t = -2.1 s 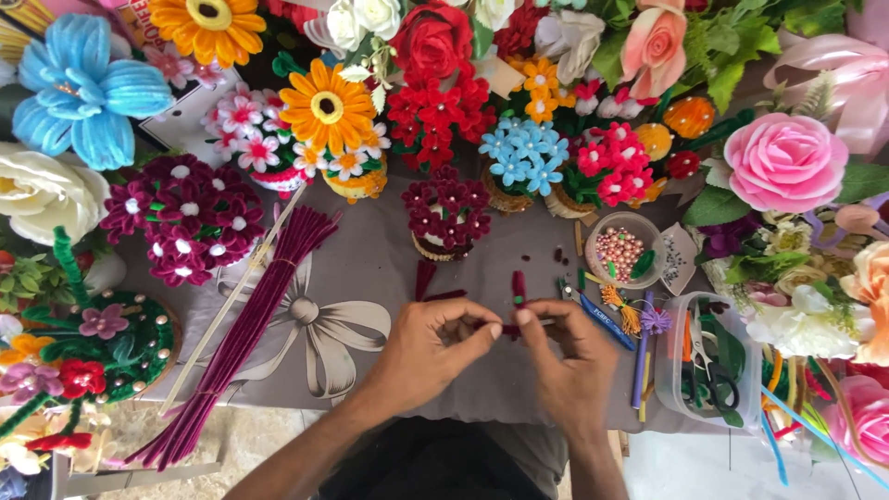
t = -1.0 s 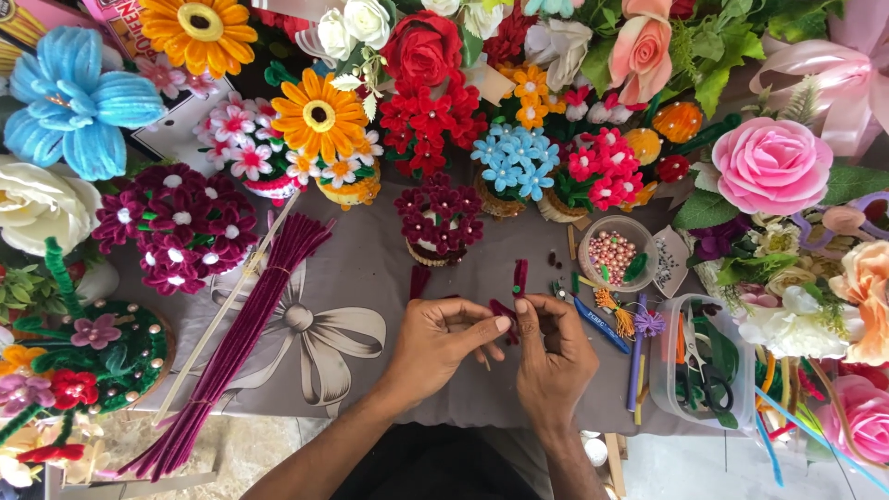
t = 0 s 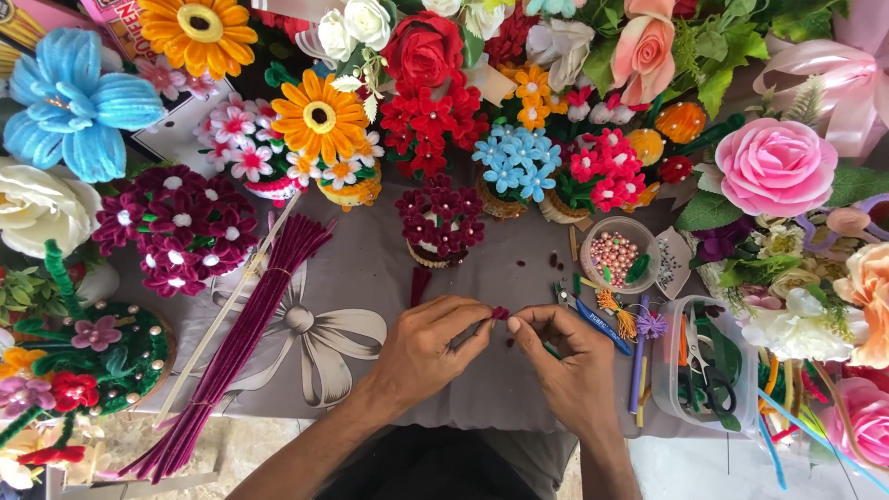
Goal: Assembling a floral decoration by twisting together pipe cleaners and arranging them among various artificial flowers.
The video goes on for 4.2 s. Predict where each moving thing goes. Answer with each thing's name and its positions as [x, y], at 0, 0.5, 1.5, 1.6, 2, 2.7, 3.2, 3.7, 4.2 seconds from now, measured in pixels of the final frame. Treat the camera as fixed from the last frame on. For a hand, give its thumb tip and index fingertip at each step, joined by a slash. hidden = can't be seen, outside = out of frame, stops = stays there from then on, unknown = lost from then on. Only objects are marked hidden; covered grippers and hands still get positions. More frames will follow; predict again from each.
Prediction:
burgundy pipe-cleaner flower on green stem: [511, 319] [506, 318] [510, 313] [509, 313] [510, 316] [493, 333] [491, 318] [490, 319] [500, 318]
short burgundy pipe-cleaner piece: [443, 302] [443, 302] [443, 302] [442, 298] [472, 309] [475, 323] [476, 304] [477, 300] [467, 297]
left hand: [488, 323]/[490, 317] [490, 325]/[492, 319] [402, 322]/[429, 310] [403, 317]/[429, 305] [466, 321]/[470, 302] [482, 332]/[492, 303] [483, 312]/[484, 302] [481, 309]/[483, 300] [467, 299]/[478, 279]
right hand: [513, 324]/[511, 330] [511, 326]/[506, 332] [522, 321]/[517, 327] [520, 321]/[518, 327] [517, 328]/[514, 331] [495, 352]/[493, 343] [495, 328]/[492, 326] [496, 331]/[493, 329] [518, 325]/[514, 334]

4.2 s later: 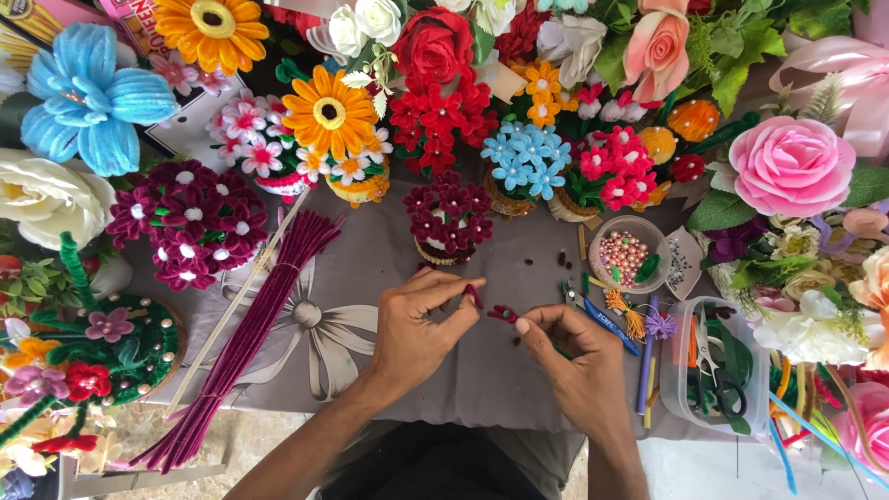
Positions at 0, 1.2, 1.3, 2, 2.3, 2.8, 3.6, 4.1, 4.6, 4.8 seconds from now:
burgundy pipe-cleaner flower on green stem: [506, 315] [504, 306] [504, 306] [505, 313] [497, 314] [493, 289] [505, 276] [497, 281] [498, 287] [499, 289]
left hand: [473, 296]/[484, 277] [495, 314]/[498, 301] [495, 313]/[498, 300] [502, 324]/[513, 305] [493, 323]/[499, 306] [491, 293]/[500, 279] [499, 288]/[507, 265] [488, 293]/[491, 267] [483, 289]/[490, 273] [483, 289]/[492, 275]
right hand: [523, 323]/[519, 332] [514, 306]/[505, 320] [513, 307]/[506, 317] [510, 313]/[502, 331] [505, 312]/[498, 330] [505, 301]/[496, 306] [512, 286]/[501, 297] [500, 291]/[494, 296] [497, 294]/[492, 300] [497, 298]/[494, 301]

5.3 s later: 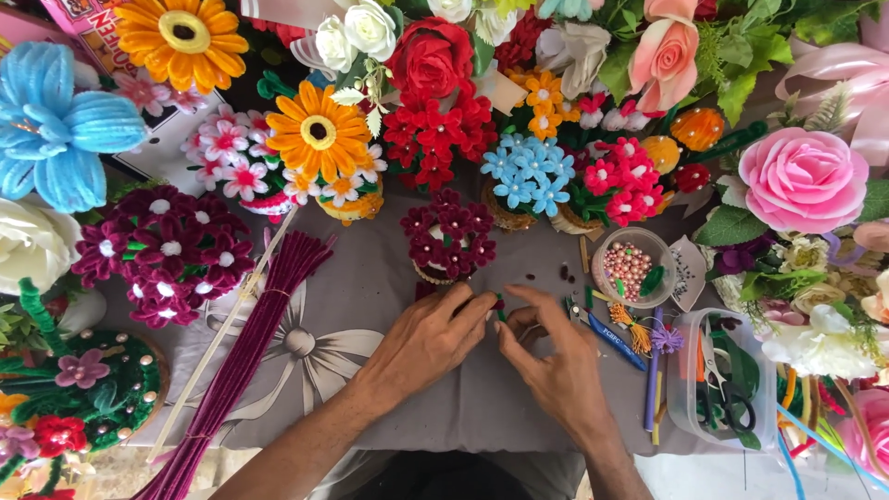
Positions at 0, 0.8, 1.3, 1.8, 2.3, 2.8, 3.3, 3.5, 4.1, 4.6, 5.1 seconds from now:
burgundy pipe-cleaner flower on green stem: [499, 310] [502, 314] [502, 315] [503, 317] [487, 326] [487, 330] [489, 326] [489, 325] [489, 330] [488, 330] [494, 339]
left hand: [482, 314]/[492, 300] [485, 322]/[495, 306] [486, 319]/[496, 319] [498, 321]/[500, 329] [485, 327]/[481, 360] [482, 332]/[477, 357] [486, 321]/[479, 352] [485, 322]/[478, 345] [485, 327]/[480, 353] [484, 323]/[480, 350] [479, 340]/[473, 351]
right hand: [499, 328]/[504, 290] [504, 325]/[501, 303] [509, 323]/[504, 317] [511, 327]/[505, 323] [496, 337]/[490, 328] [496, 335]/[491, 333] [498, 329]/[492, 327] [495, 329]/[491, 327] [494, 332]/[490, 330] [485, 331]/[495, 337] [510, 345]/[500, 358]

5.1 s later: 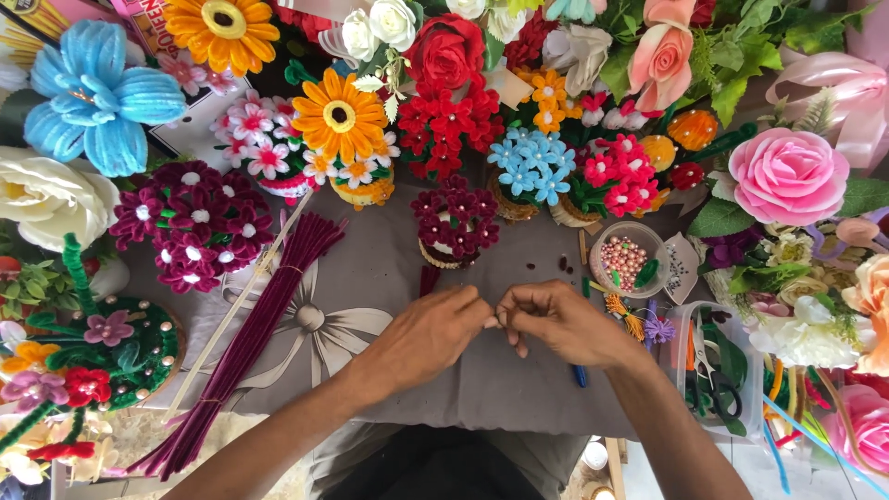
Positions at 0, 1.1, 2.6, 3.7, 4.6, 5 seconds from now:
right hand: [510, 324]/[500, 335] [488, 304]/[486, 310] [492, 308]/[487, 330] [489, 308]/[480, 312] [491, 318]/[482, 323] [493, 313]/[483, 321]

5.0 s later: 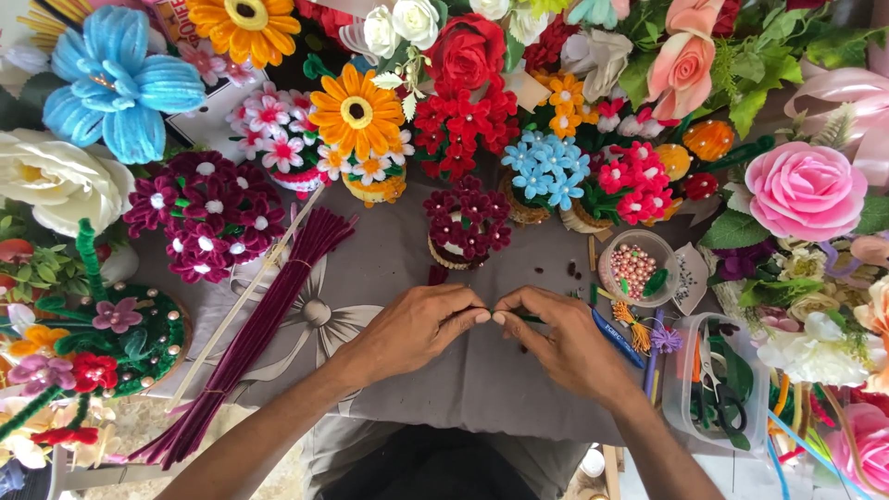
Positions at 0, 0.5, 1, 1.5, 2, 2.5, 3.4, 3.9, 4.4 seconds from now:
burgundy pipe-cleaner flower on green stem: [493, 314] [477, 305] [487, 302] [521, 331] [515, 344] [496, 382] [520, 319] [535, 299] [539, 296]
left hand: [481, 312]/[474, 327] [490, 320]/[497, 326] [492, 312]/[507, 315] [506, 345]/[468, 376] [503, 349]/[499, 377] [492, 387]/[501, 407] [518, 323]/[528, 325] [534, 304]/[544, 306] [538, 300]/[545, 302]
right hand: [503, 316]/[494, 324] [491, 331]/[490, 331] [500, 341]/[500, 333] [510, 343]/[495, 323] [504, 352]/[494, 326] [498, 390]/[487, 363] [573, 363]/[622, 322] [591, 376]/[584, 333] [581, 361]/[581, 325]

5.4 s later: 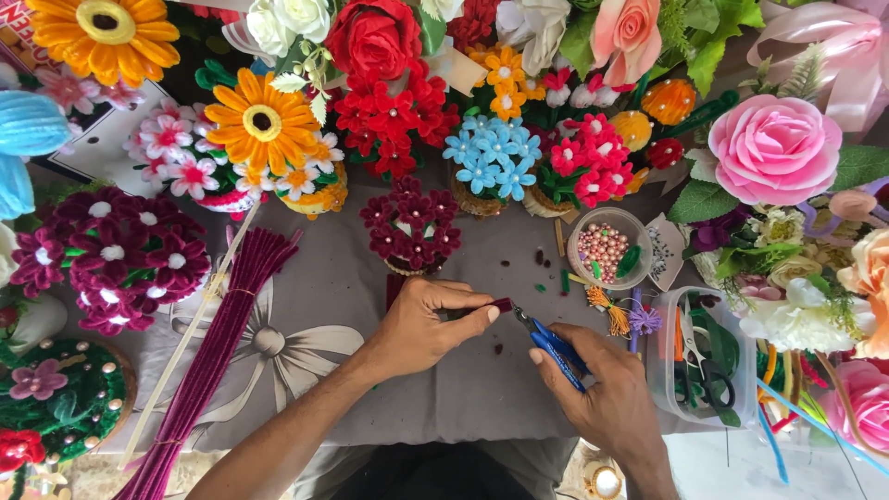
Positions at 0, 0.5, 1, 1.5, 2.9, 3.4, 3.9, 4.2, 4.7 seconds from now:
blue-handled wire cutters: [547, 340] [559, 331] [547, 336] [546, 338] [547, 347] [557, 328] [543, 323] [538, 321] [525, 321]
right hand: [536, 358]/[544, 333] [549, 344]/[553, 318] [536, 351]/[539, 318] [536, 351]/[538, 327] [533, 351]/[534, 344] [557, 339]/[551, 339] [527, 339]/[570, 302] [518, 341]/[564, 294] [522, 329]/[525, 307]

